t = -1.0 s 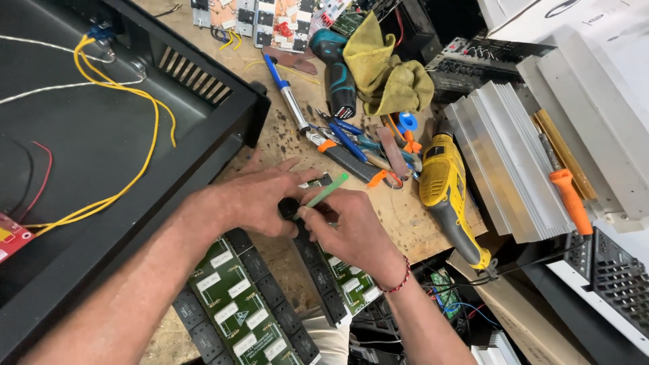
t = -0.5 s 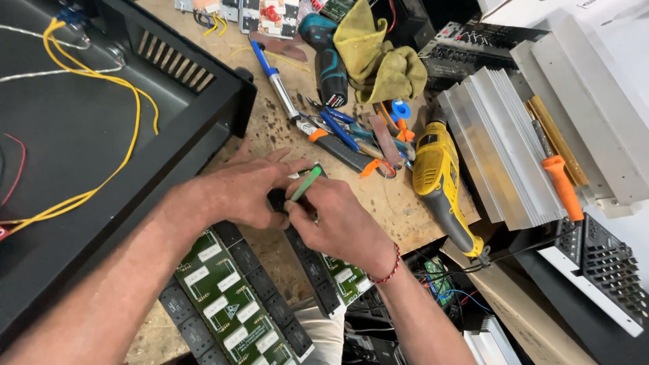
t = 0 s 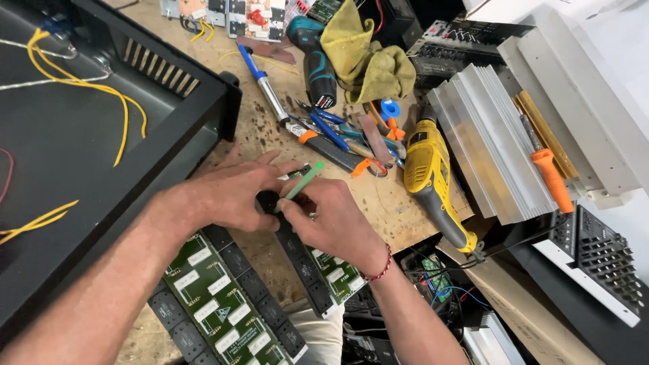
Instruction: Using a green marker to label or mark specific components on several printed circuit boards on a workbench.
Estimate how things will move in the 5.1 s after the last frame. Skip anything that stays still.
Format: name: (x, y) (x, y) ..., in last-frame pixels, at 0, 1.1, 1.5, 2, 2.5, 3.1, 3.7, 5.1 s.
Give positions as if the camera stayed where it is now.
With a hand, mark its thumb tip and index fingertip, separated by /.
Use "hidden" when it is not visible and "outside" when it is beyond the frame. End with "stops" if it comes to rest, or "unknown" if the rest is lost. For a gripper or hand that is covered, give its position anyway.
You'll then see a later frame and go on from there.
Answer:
green marker pen: (300, 186) (303, 173) (300, 175) (292, 182) (289, 178) (287, 178) (287, 171) (288, 159)
left hand: (284, 229)/(293, 203) (270, 182)/(283, 157) (271, 190)/(281, 163) (272, 189)/(283, 162) (268, 189)/(272, 147) (268, 189)/(271, 148) (268, 189)/(271, 150) (262, 194)/(270, 160)
right hand: (283, 199)/(281, 208) (284, 185)/(281, 189) (280, 189)/(277, 191) (272, 194)/(270, 197) (275, 192)/(276, 203) (275, 189)/(276, 202) (273, 188)/(278, 202) (270, 174)/(262, 175)

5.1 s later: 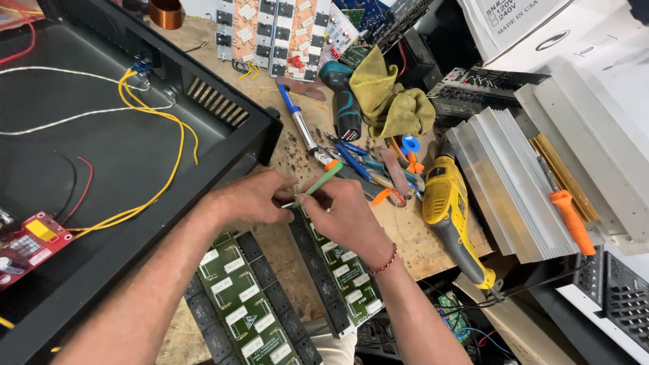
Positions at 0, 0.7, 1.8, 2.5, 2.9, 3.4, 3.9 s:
green marker pen: (319, 182) (311, 182) (313, 178) (307, 179) (302, 183) (299, 174) (379, 149)
left hand: (291, 213)/(299, 183) (294, 216)/(300, 194) (293, 212)/(299, 193) (289, 212)/(303, 202) (285, 214)/(289, 217) (285, 213)/(284, 220) (293, 218)/(293, 180)
right hand: (303, 194)/(296, 195) (296, 193)/(292, 196) (297, 192)/(299, 207) (300, 194)/(305, 195) (307, 192)/(301, 189) (307, 187)/(310, 189) (344, 168)/(336, 172)

